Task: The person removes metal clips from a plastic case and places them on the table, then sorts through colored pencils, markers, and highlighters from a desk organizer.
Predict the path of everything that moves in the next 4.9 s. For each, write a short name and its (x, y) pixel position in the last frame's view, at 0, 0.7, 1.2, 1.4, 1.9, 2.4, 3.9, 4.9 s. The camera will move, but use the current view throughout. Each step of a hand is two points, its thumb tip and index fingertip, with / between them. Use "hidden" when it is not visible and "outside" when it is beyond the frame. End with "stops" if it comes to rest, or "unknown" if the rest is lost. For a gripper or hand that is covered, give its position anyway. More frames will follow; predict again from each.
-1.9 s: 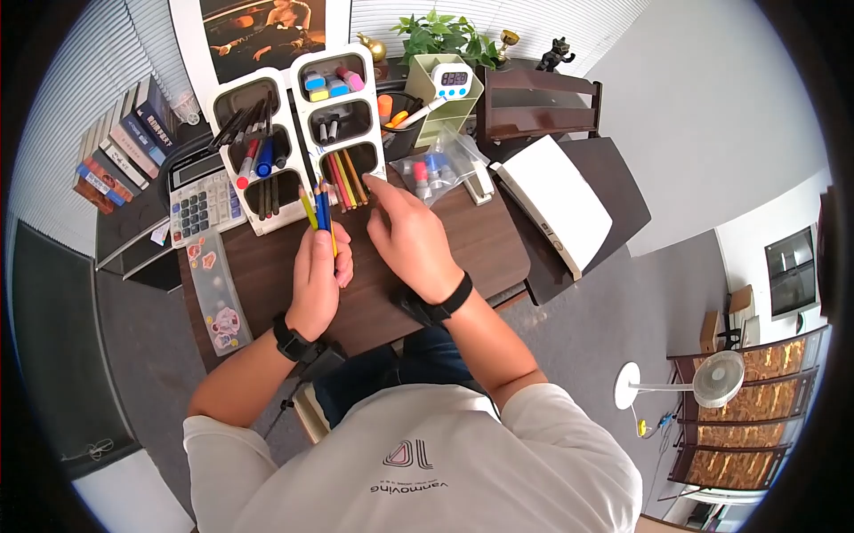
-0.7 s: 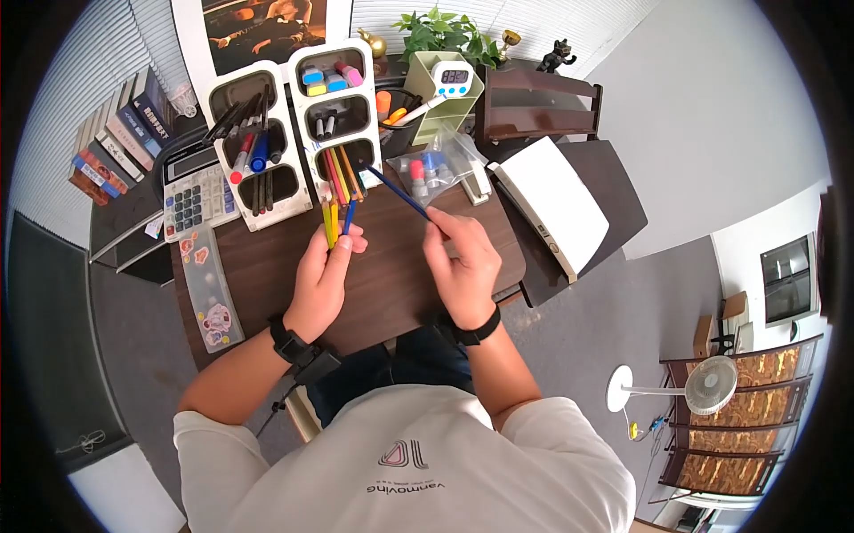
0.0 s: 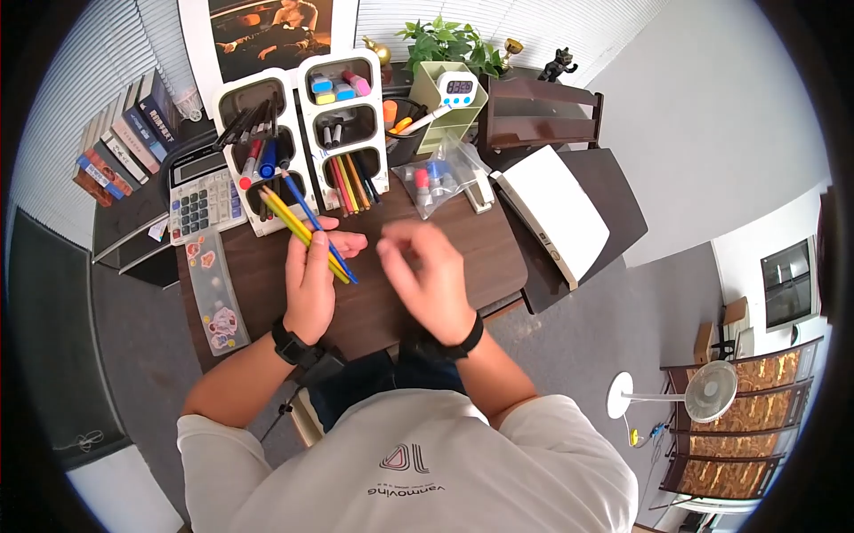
bright blue pencil: (319, 228) (410, 193) (369, 175) (369, 175) (369, 175) (369, 175) (369, 175) hidden
golden yellow pencil: (304, 232) (327, 238) (322, 240) (323, 239) (407, 219) (341, 169) (348, 174) hidden
olive green pencil: (302, 237) (318, 241) (318, 242) (319, 245) (330, 249) (309, 239) (336, 186) hidden
left hand: (315, 233)/(334, 221) (323, 233)/(348, 232) (327, 231)/(349, 235) (324, 231)/(347, 234) (330, 236)/(360, 244) (302, 223)/(336, 233) (322, 222)/(347, 212) (306, 226)/(330, 195)
right hand: (384, 248)/(390, 230) (431, 231)/(439, 208) (385, 219)/(382, 189) (383, 264)/(388, 239) (428, 255)/(434, 235) (342, 208)/(338, 190) (356, 224)/(352, 199) (360, 217)/(349, 194)

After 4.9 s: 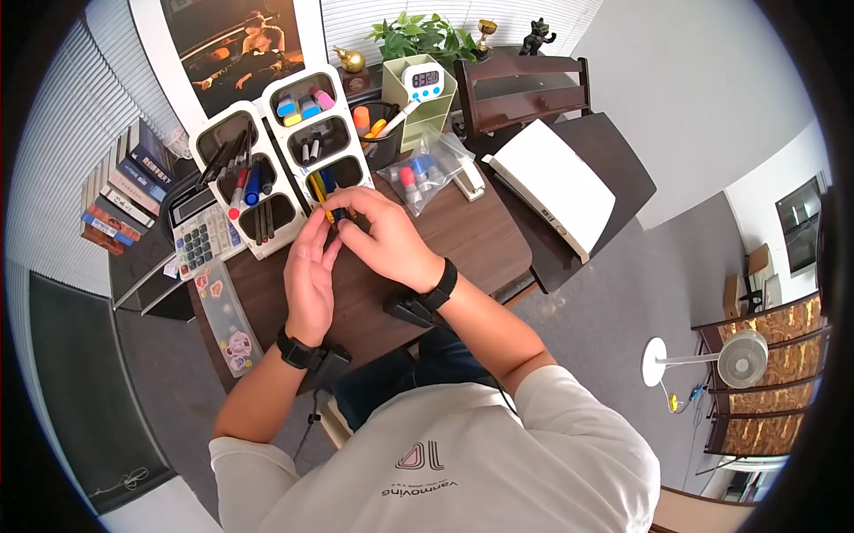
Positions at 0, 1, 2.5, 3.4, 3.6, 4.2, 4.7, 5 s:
dark blue pencil: hidden hidden hidden (333, 237) (337, 242) (322, 243) (309, 244) (300, 244)
bright blue pencil: hidden hidden hidden (331, 240) (330, 244) (312, 236) (296, 228) (310, 251)
golden yellow pencil: hidden hidden (406, 268) (320, 255) (316, 255) (283, 247) (291, 255) (289, 272)
olive green pencil: hidden hidden (411, 277) hidden hidden hidden (300, 263) (295, 272)
dark teal pencil: hidden hidden hidden (336, 238) (338, 235) (338, 199) (329, 208) (333, 209)
pink pencil: hidden hidden (371, 271) (296, 245) (292, 247) (260, 252) hidden hidden
left hand: (296, 244)/(317, 210) (290, 241)/(319, 209) (392, 287)/(382, 270) (344, 251)/(358, 236) (342, 250)/(356, 236) (313, 243)/(324, 255) (316, 242)/(328, 244) (303, 244)/(321, 243)
right hand: (346, 227)/(331, 206) (324, 233)/(324, 182) (379, 286)/(373, 265) (366, 286)/(375, 269) (375, 275)/(377, 262) (351, 208)/(351, 197) (337, 224)/(327, 195) (349, 248)/(347, 231)

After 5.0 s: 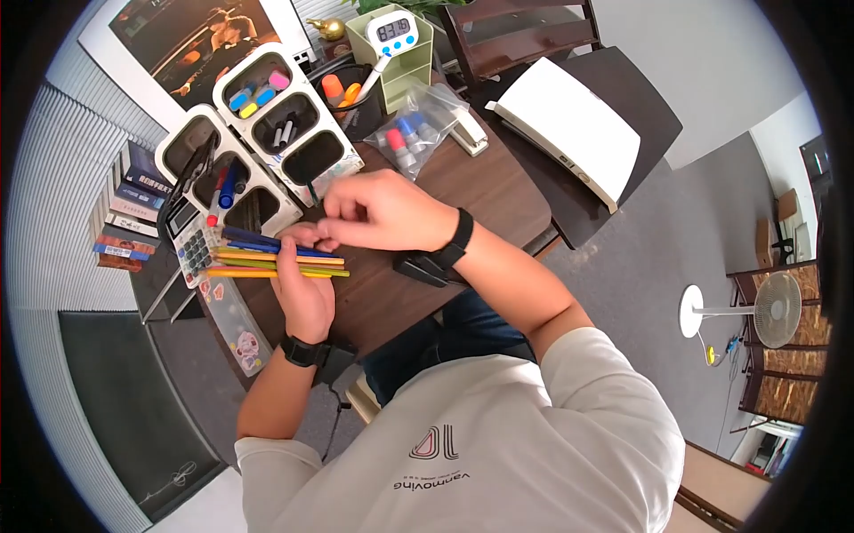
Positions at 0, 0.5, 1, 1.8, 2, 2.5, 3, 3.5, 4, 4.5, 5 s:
dark blue pencil: (274, 243) (287, 219) (392, 139) (312, 175) (309, 177) (308, 184) (308, 184) (308, 184) (308, 184) (308, 184) hidden
bright blue pencil: (283, 249) (297, 250) (287, 241) (287, 243) (285, 243) (287, 243) (290, 240) (311, 175) (338, 160) (313, 177) (312, 177)
olive green pencil: (283, 268) (287, 274) (282, 264) (284, 263) (282, 265) (285, 264) (286, 263) (281, 276) (284, 259) (285, 261) (269, 281)
light orange pencil: (278, 257) (280, 267) (279, 255) (278, 252) (277, 253) (277, 251) (280, 252) (280, 266) (281, 251) (281, 254) (268, 274)
left hand: (286, 237)/(305, 232) (287, 248)/(314, 215) (294, 235)/(314, 225) (291, 233)/(315, 219) (288, 233)/(312, 219) (292, 233)/(317, 219) (296, 234)/(322, 222) (289, 243)/(318, 238) (292, 229)/(316, 220) (292, 233)/(317, 218) (278, 250)/(309, 223)
right hand: (331, 235)/(328, 216) (349, 213)/(348, 205) (399, 142)/(405, 121) (336, 204)/(320, 180) (337, 209)/(317, 183) (340, 206)/(316, 183) (340, 204)/(330, 189) (354, 177)/(348, 157) (351, 175)/(345, 159) (344, 200)/(319, 174) (332, 258)/(328, 244)

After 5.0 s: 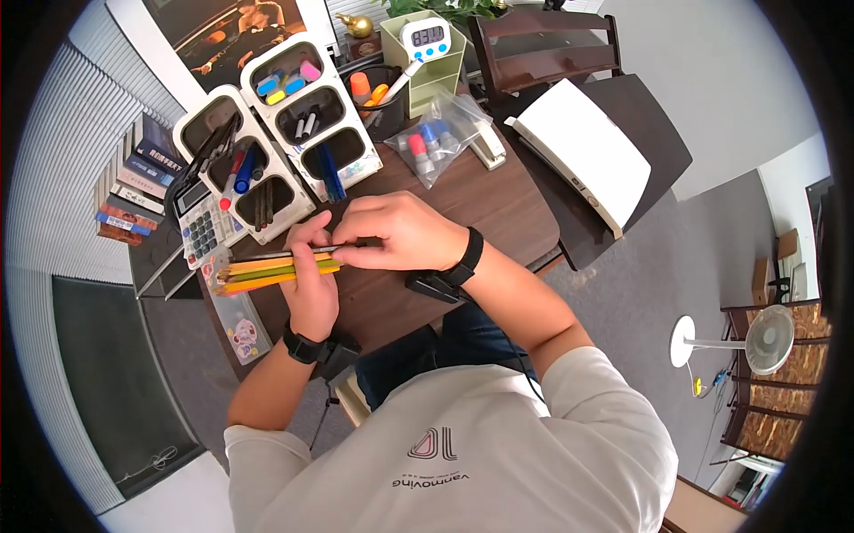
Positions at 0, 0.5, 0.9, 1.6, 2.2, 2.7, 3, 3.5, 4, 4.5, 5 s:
golden yellow pencil: (276, 280) (299, 253) (295, 244) (286, 240) (337, 228) (295, 216) (279, 213) stops
olive green pencil: (278, 272) (305, 242) (304, 237) (290, 233) (345, 223) (302, 213) (295, 226) (301, 229) stops
dark brown pencil: (294, 253) (386, 161) (353, 175) (345, 177) (345, 177) (345, 177) (345, 177) (345, 177) hidden hidden hidden
light orange pencil: (278, 264) (310, 234) (309, 232) (289, 224) (361, 210) (397, 144) (360, 160) (408, 150) (347, 166) stops
pink pencil: (275, 253) (282, 251) (279, 247) (274, 239) (316, 244) (280, 239) (266, 234) stops
lemon yellow pencil: hidden hidden hidden hidden (325, 234) (287, 226) (275, 226) (276, 228) (276, 227) (276, 226) (286, 235)
left hand: (290, 241)/(324, 218) (332, 229)/(350, 226) (338, 226)/(352, 233) (322, 225)/(335, 221) (364, 249)/(370, 256) (327, 227)/(347, 227) (301, 216)/(321, 210) (307, 218)/(318, 201) stops
right hand: (345, 255)/(342, 241) (401, 164)/(407, 145) (367, 195)/(350, 172) (367, 192)/(353, 167) (354, 227)/(358, 210) (384, 175)/(374, 172) (388, 176)/(379, 159) (419, 154)/(422, 145) (369, 191)/(348, 165) (371, 198)/(349, 167) (365, 198)/(349, 169)

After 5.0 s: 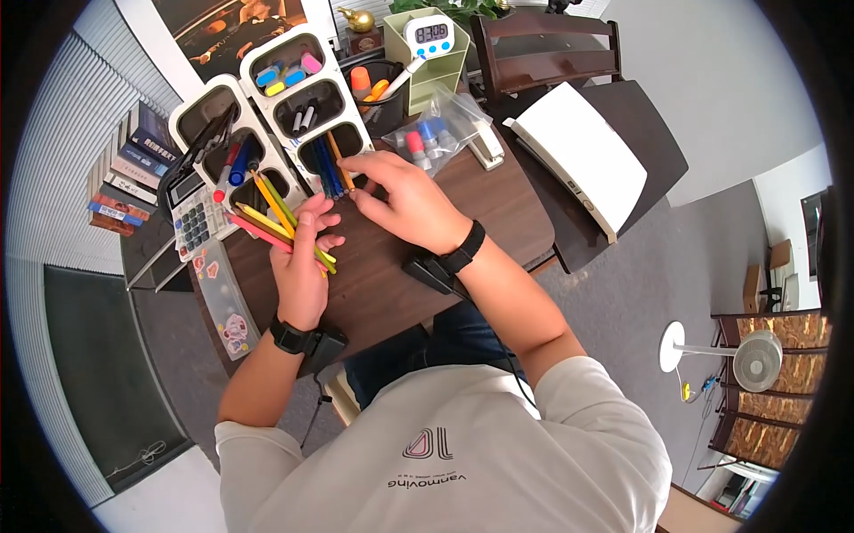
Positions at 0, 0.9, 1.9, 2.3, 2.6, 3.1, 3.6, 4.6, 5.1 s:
golden yellow pencil: (274, 205) (333, 216) (265, 199) (267, 207) (285, 215) (269, 193) (255, 211) (279, 212) (279, 216)
olive green pencil: (296, 223) (369, 200) (388, 123) (398, 141) (384, 149) (349, 161) stops
brown pencil: hidden (310, 250) (258, 229) (262, 223) (276, 222) (293, 189) (270, 195) (350, 168) (348, 161)
pink pencil: (260, 232) (307, 258) (254, 238) (259, 233) (275, 234) (285, 189) (267, 201) (291, 217) (282, 213)
lemon yellow pencil: (280, 229) (318, 246) (282, 236) (275, 230) (270, 225) (262, 218) (268, 229) (291, 227) (285, 224)
left hand: (301, 211)/(316, 194) (353, 246)/(359, 240) (290, 213)/(322, 213) (289, 218)/(319, 221) (263, 225)/(317, 223) (295, 217)/(307, 208) (284, 223)/(288, 204) (305, 227)/(309, 209) (300, 220)/(306, 201)
right hand: (362, 194)/(346, 164) (360, 204)/(374, 208) (411, 156)/(405, 132) (413, 160)/(404, 139) (387, 162)/(380, 145) (367, 183)/(349, 157) (339, 255)/(328, 243) (377, 184)/(362, 160) (368, 192)/(352, 158)

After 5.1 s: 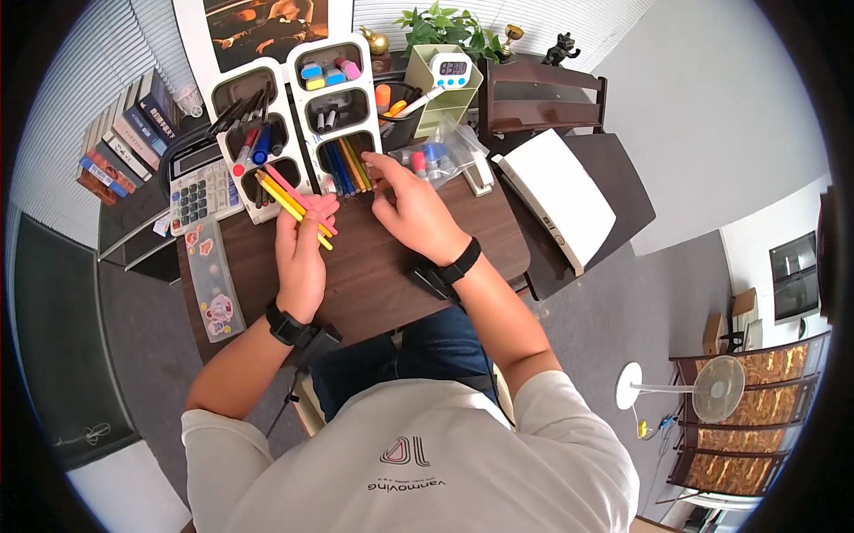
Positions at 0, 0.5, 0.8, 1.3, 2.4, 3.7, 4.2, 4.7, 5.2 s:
golden yellow pencil: (291, 203) (314, 223) (315, 225) (340, 209) (370, 251) (364, 154) stops
pink pencil: (299, 199) (326, 221) (422, 208) (368, 156) (369, 156) (369, 156) (369, 156) (369, 156) hidden
lemon yellow pencil: (294, 212) (334, 244) (329, 241) (335, 221) (323, 247) (347, 218) (324, 160) (334, 168) (334, 168)
left hand: (310, 211)/(317, 195) (338, 232)/(349, 215) (334, 230)/(344, 207) (355, 232)/(365, 219) (357, 247)/(379, 248) (324, 219)/(371, 249) (308, 198)/(350, 201) (295, 200)/(315, 189) (320, 209)/(332, 187)
right hand: (378, 196)/(370, 162) (377, 255)/(376, 241) (473, 246)/(473, 227) (388, 203)/(384, 169) (411, 268)/(408, 247) (397, 279)/(398, 256) (337, 201)/(331, 175) (334, 210)/(334, 180) (362, 203)/(377, 153)

